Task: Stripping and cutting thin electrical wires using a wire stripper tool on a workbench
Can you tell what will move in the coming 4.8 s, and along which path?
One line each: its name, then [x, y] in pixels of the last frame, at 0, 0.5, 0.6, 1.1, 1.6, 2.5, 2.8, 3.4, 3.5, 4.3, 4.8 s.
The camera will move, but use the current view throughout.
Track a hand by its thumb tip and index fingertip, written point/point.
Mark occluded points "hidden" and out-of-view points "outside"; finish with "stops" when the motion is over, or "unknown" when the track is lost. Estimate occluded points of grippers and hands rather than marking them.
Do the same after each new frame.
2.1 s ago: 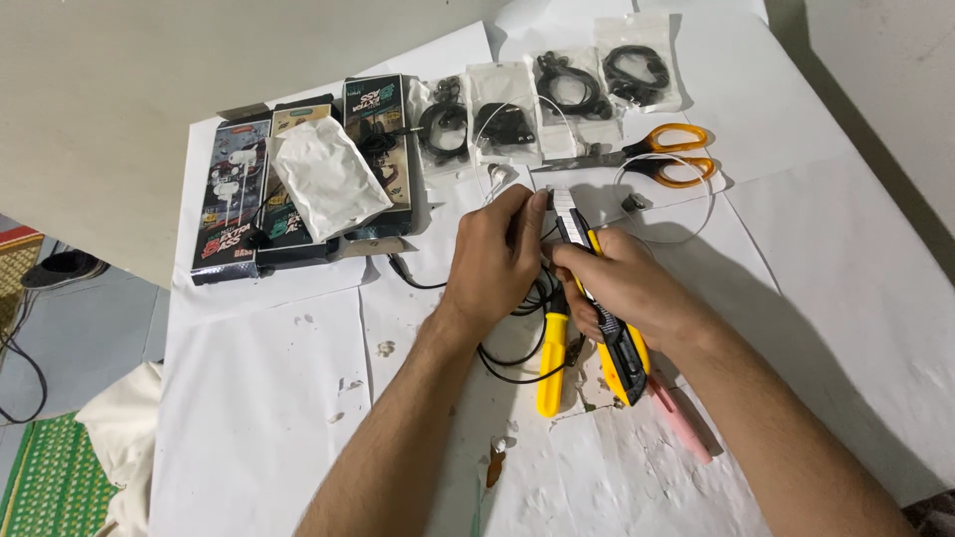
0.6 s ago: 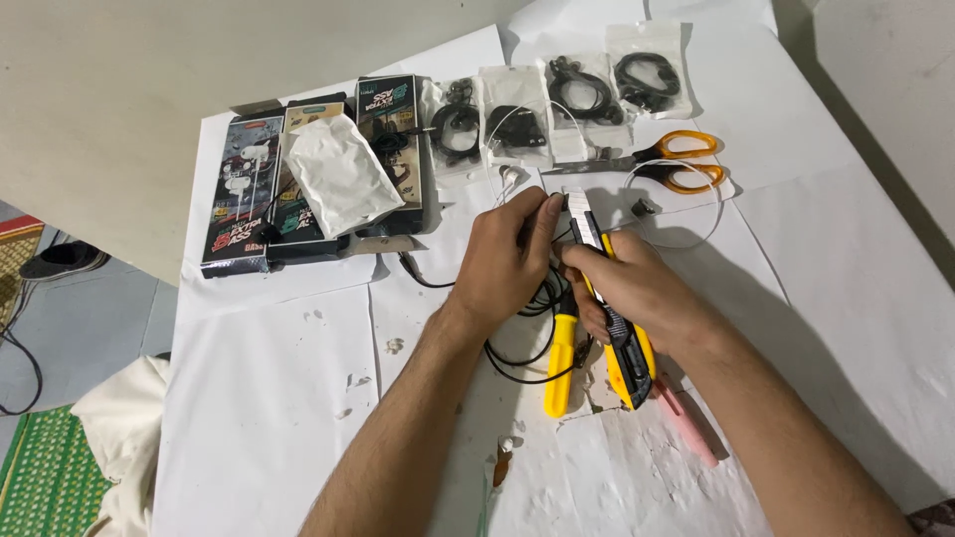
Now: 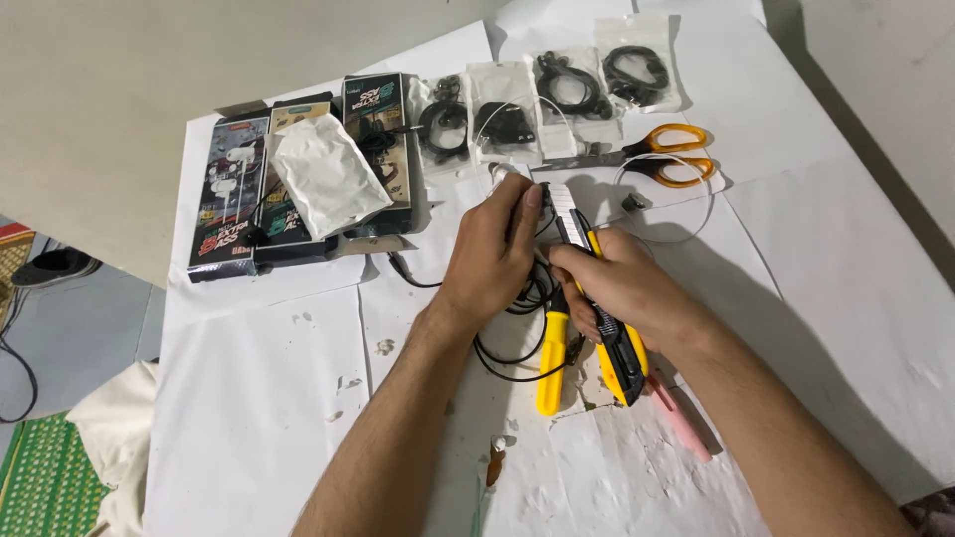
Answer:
yellow and black utility knife: [603, 303] [602, 307] [602, 307] [611, 293] [619, 269] [619, 267] [619, 265] [606, 300] stops
left hand: [532, 187]/[540, 214] [542, 196]/[544, 221] [541, 198]/[545, 224] [540, 193]/[546, 221] [541, 189]/[549, 225] [547, 200]/[548, 223] [549, 197]/[546, 229] [542, 193]/[540, 219] stops
right hand: [542, 257]/[562, 289] [544, 254]/[562, 290] [545, 252]/[563, 287] [555, 239]/[572, 270] [568, 207]/[569, 225] [569, 211]/[564, 213] [571, 211]/[568, 219] [546, 237]/[565, 274] [546, 240]/[565, 274] [548, 257]/[569, 284] [552, 260]/[573, 289]

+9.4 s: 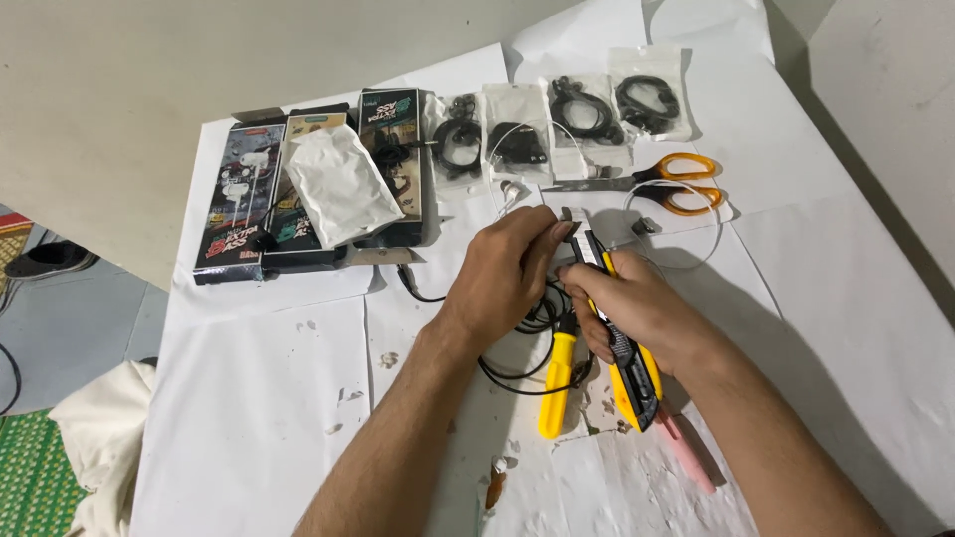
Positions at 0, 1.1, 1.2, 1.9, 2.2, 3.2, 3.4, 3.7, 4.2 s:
yellow and black utility knife: [616, 330] [618, 328] [617, 327] [616, 333] [615, 336] [617, 331] [615, 331] [615, 329] [630, 302]
right hand: [559, 280]/[580, 311] [562, 283]/[581, 317] [561, 280]/[580, 311] [555, 284]/[585, 329] [556, 281]/[589, 335] [560, 274]/[586, 320] [559, 277]/[581, 316] [558, 277]/[578, 311] [594, 222]/[598, 271]

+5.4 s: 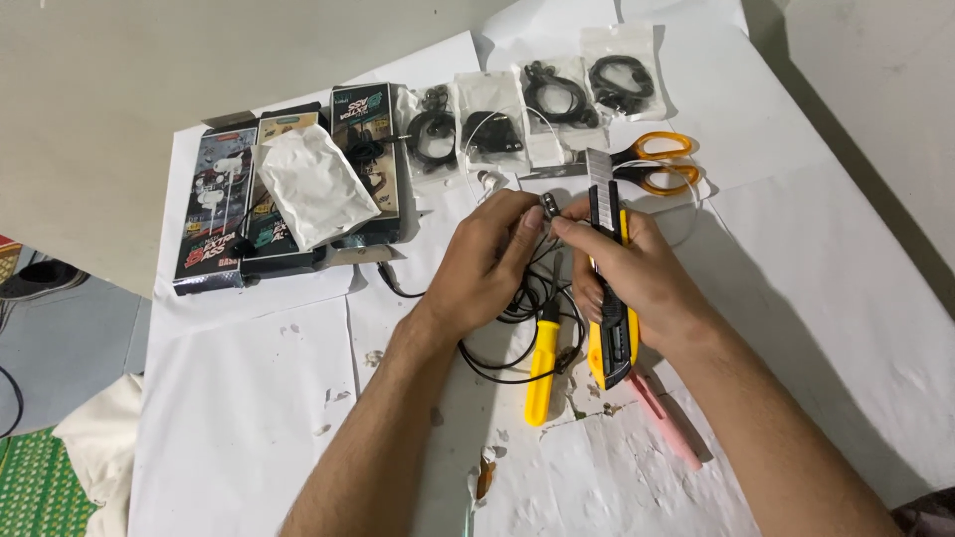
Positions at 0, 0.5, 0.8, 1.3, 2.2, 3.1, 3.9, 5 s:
yellow and black utility knife: [610, 280] [615, 272] [602, 294] [599, 308] [599, 310] [594, 314] stops
left hand: [536, 207]/[551, 214] [514, 200]/[535, 222] [521, 202]/[537, 227] [531, 206]/[540, 225] [541, 217]/[544, 235] [523, 200]/[531, 226] [525, 202]/[534, 235] [535, 209]/[535, 248]
right hand: [553, 221]/[555, 223] [564, 217]/[564, 238] [545, 246]/[560, 281] [541, 265]/[560, 295] [545, 265]/[564, 296] [536, 268]/[571, 316] [528, 271]/[557, 317] [539, 269]/[572, 320]

